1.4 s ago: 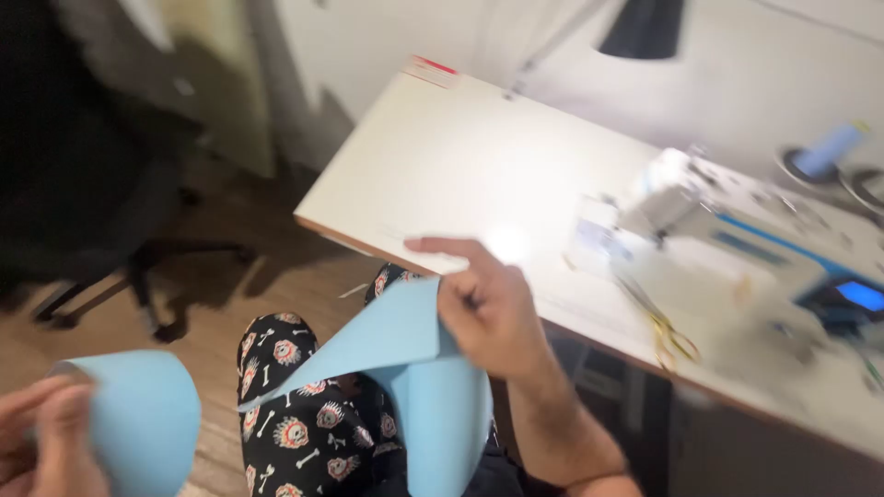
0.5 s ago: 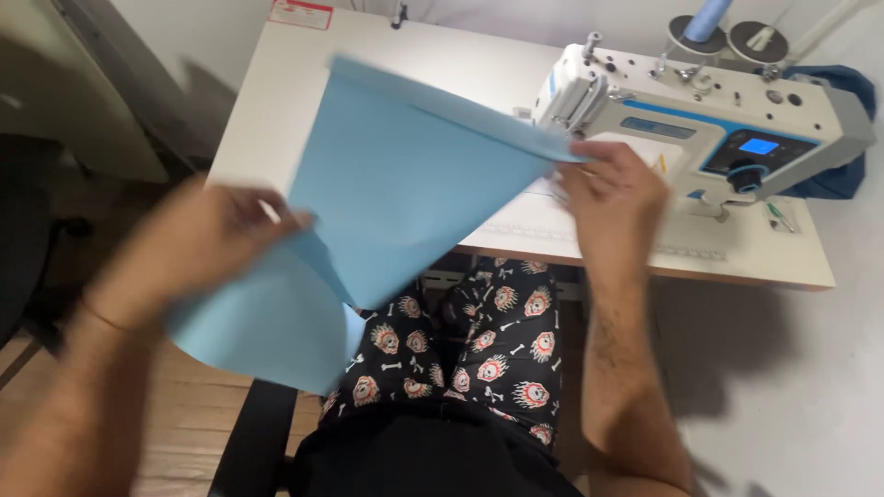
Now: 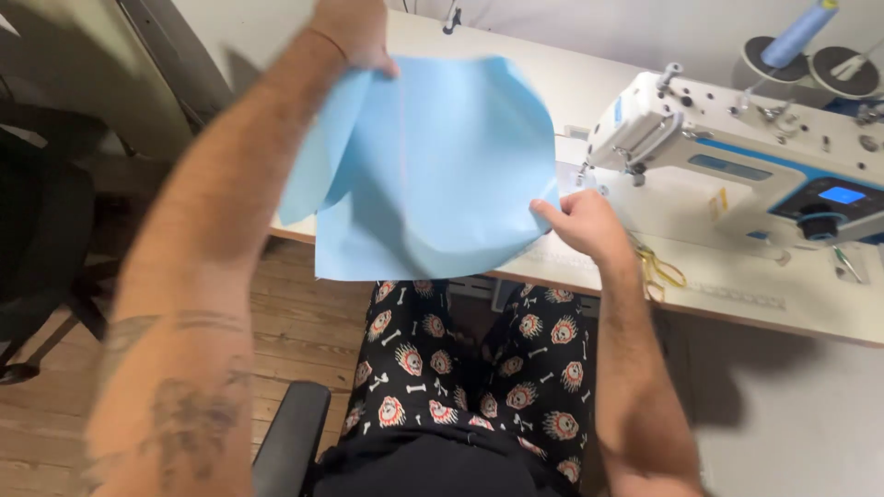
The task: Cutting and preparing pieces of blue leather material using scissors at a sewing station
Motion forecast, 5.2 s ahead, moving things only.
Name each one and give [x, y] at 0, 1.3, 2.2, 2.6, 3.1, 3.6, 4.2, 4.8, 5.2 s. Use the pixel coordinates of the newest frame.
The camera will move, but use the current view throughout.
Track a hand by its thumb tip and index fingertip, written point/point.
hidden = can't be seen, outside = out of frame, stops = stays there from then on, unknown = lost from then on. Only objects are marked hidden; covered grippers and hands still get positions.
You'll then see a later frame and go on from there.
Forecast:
large square blue leather sheet: [431, 168] [429, 180] [455, 156] [484, 153] [490, 168] [486, 167] [476, 171] stops
narrow rectangular blue leather piece: [320, 152] [139, 341] [564, 382] [576, 340] [580, 351] [575, 350] [568, 343] [569, 340] [562, 339]
left hand: [395, 80]/[374, 36] [150, 336]/[126, 311] [413, 182]/[414, 149] [404, 165]/[410, 135] [370, 182]/[393, 161] [380, 209]/[387, 163] [373, 204]/[383, 159] [368, 206]/[380, 159] [362, 204]/[374, 156]
right hand: [534, 204]/[573, 230] [479, 273]/[490, 241] [553, 316]/[551, 292] [548, 263]/[565, 224] [555, 290]/[556, 259] [563, 290]/[565, 263] [555, 281]/[555, 259] [554, 279]/[554, 259] [548, 277]/[549, 259]

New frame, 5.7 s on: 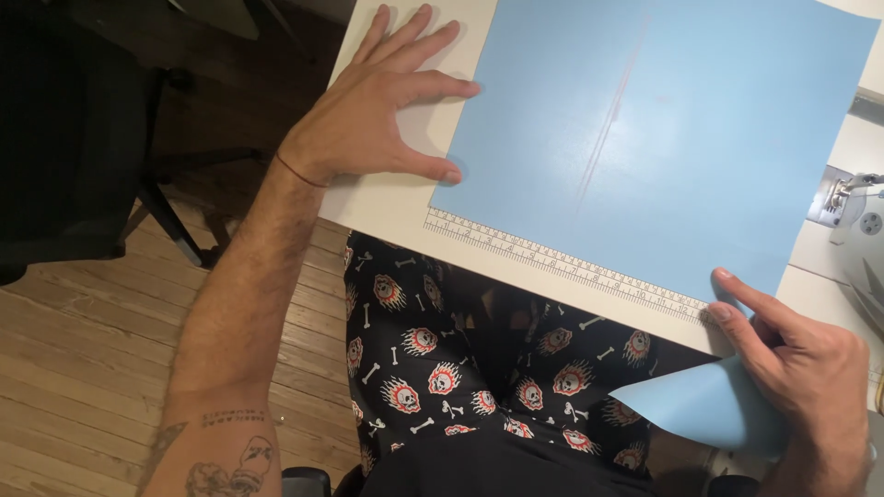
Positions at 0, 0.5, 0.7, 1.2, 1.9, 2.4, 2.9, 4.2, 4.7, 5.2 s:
large square blue leather sheet: [656, 127] [625, 121] [625, 120] [620, 119] [625, 119] [636, 129] [628, 128] stops
narrow rectangular blue leather piece: [707, 406] [707, 395] [706, 395] [708, 394] [695, 396] [693, 398] [697, 391] stops
left hand: [457, 185]/[478, 93] [441, 178]/[463, 86] [438, 178]/[460, 86] [436, 177]/[460, 84] [432, 175]/[456, 83] [442, 190]/[462, 96] [439, 189]/[461, 97] [439, 185]/[459, 91] stops
right hand: [719, 310]/[733, 274] [708, 297]/[711, 268] [705, 296]/[709, 267] [705, 298]/[709, 266] [698, 302]/[702, 269] [707, 303]/[711, 275] [707, 302]/[706, 276] [708, 295]/[708, 272] stops

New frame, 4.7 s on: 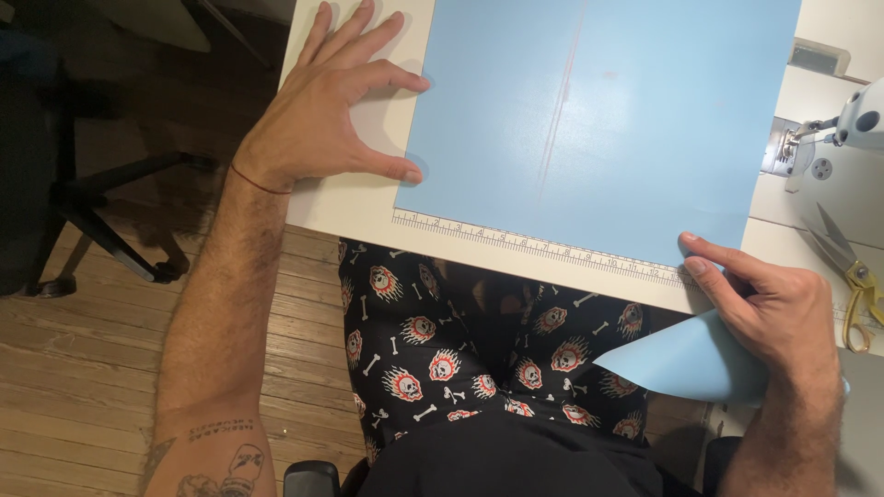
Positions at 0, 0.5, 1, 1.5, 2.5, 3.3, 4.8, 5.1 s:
narrow rectangular blue leather piece: [693, 362] [693, 362] [693, 357] [693, 358] [692, 357] [690, 359] [694, 360] [771, 470]
left hand: [419, 183]/[426, 90] [422, 181]/[429, 92] [416, 177]/[424, 89] [421, 168]/[430, 78] [416, 172]/[428, 81] [419, 174]/[426, 81] [415, 170]/[420, 55] [414, 166]/[418, 77]
right hand: [694, 265]/[693, 242] [697, 264]/[696, 239] [692, 262]/[695, 233] [695, 259]/[698, 231] [694, 259]/[693, 234] [692, 261]/[696, 234] [706, 282]/[735, 209] [727, 417]/[700, 344]

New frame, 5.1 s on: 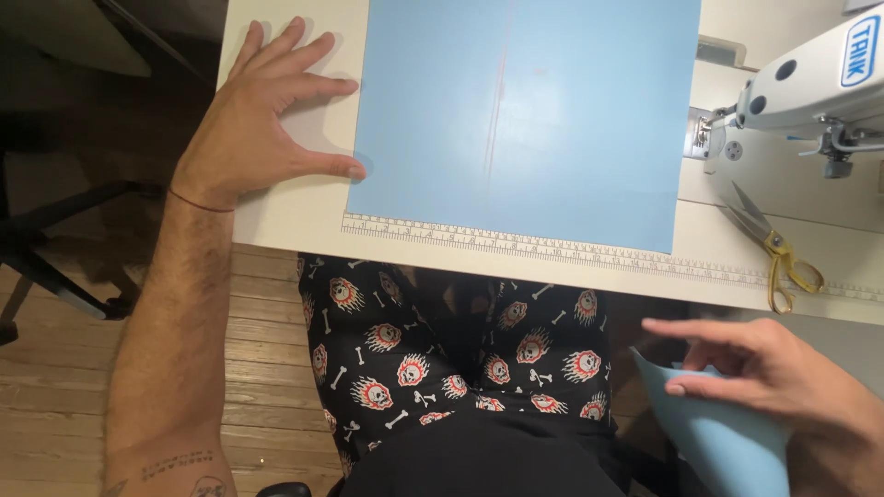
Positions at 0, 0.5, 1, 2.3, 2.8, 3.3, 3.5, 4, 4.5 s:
narrow rectangular blue leather piece: [721, 435] [595, 169] [540, 151] [675, 95] [540, 95] [536, 82] [543, 92] stops
right hand: [680, 390]/[650, 324] [662, 132]/[673, 106] [586, 116]/[603, 68] [854, 106]/[868, 81] [571, 242]/[624, 186] [518, 197]/[522, 114] [519, 198]/[529, 117] [509, 196]/[531, 99] [484, 199]/[496, 94]

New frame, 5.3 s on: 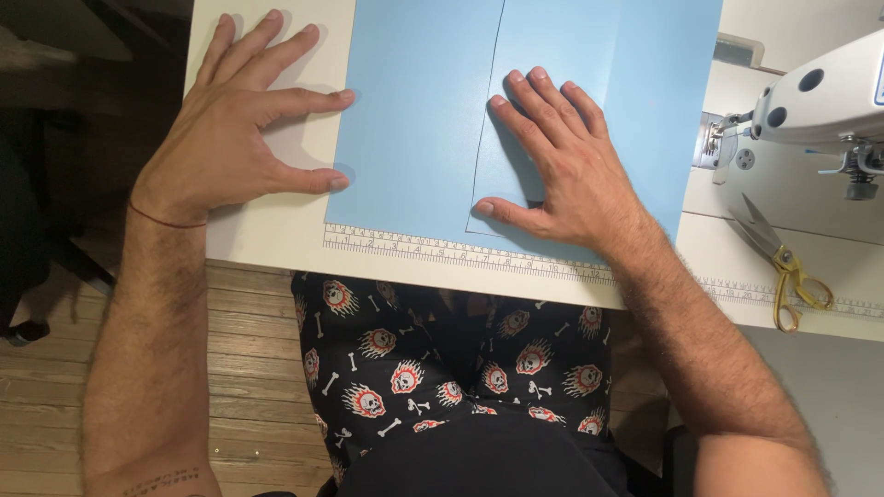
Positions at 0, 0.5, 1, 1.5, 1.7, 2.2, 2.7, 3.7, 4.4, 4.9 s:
large square blue leather sheet: [522, 108] [522, 108] [517, 92] [509, 106] [514, 115] [471, 125] [407, 185] [292, 103] [278, 82] [278, 82]
narrow rectangular blue leather piece: [550, 104] [546, 95] [544, 96] [537, 111] [532, 125] [501, 140] [439, 201] [321, 122] [358, 454] outside
left hand: [340, 186]/[349, 102] [338, 183]/[349, 99] [339, 182]/[350, 98] [360, 170]/[351, 96] [438, 145]/[442, 85] [439, 139]/[450, 81] [369, 204]/[390, 147] [272, 293]/[283, 202] outside/[252, 395] outside
right hand: [478, 209]/[494, 101] [477, 208]/[493, 99] [477, 208]/[491, 99] [471, 225]/[482, 113] [467, 232]/[478, 120] [435, 257]/[442, 129] [640, 282]/[660, 259] [800, 361]/[826, 339] [444, 410]/[463, 312] outside

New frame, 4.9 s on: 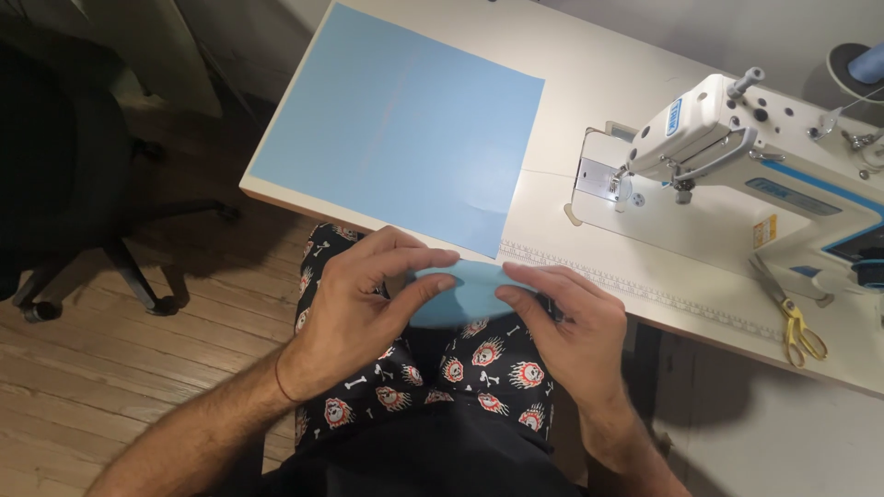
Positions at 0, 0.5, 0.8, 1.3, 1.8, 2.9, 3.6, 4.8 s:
narrow rectangular blue leather piece: [464, 294] [508, 312] [518, 322] [552, 335] [524, 323] [566, 365] [549, 331] [528, 280]
left hand: [451, 282]/[458, 256] [491, 297]/[501, 291] [513, 294]/[510, 282] [565, 293]/[559, 291] [544, 272]/[535, 277] [623, 344]/[617, 304] [599, 283]/[597, 288] [602, 245]/[595, 239]
right hand: [497, 287]/[505, 266] [539, 319]/[545, 313] [556, 315]/[564, 305] [563, 321]/[570, 295] [574, 337]/[567, 331] [599, 336]/[630, 339] [579, 337]/[596, 306] [585, 295]/[587, 301]

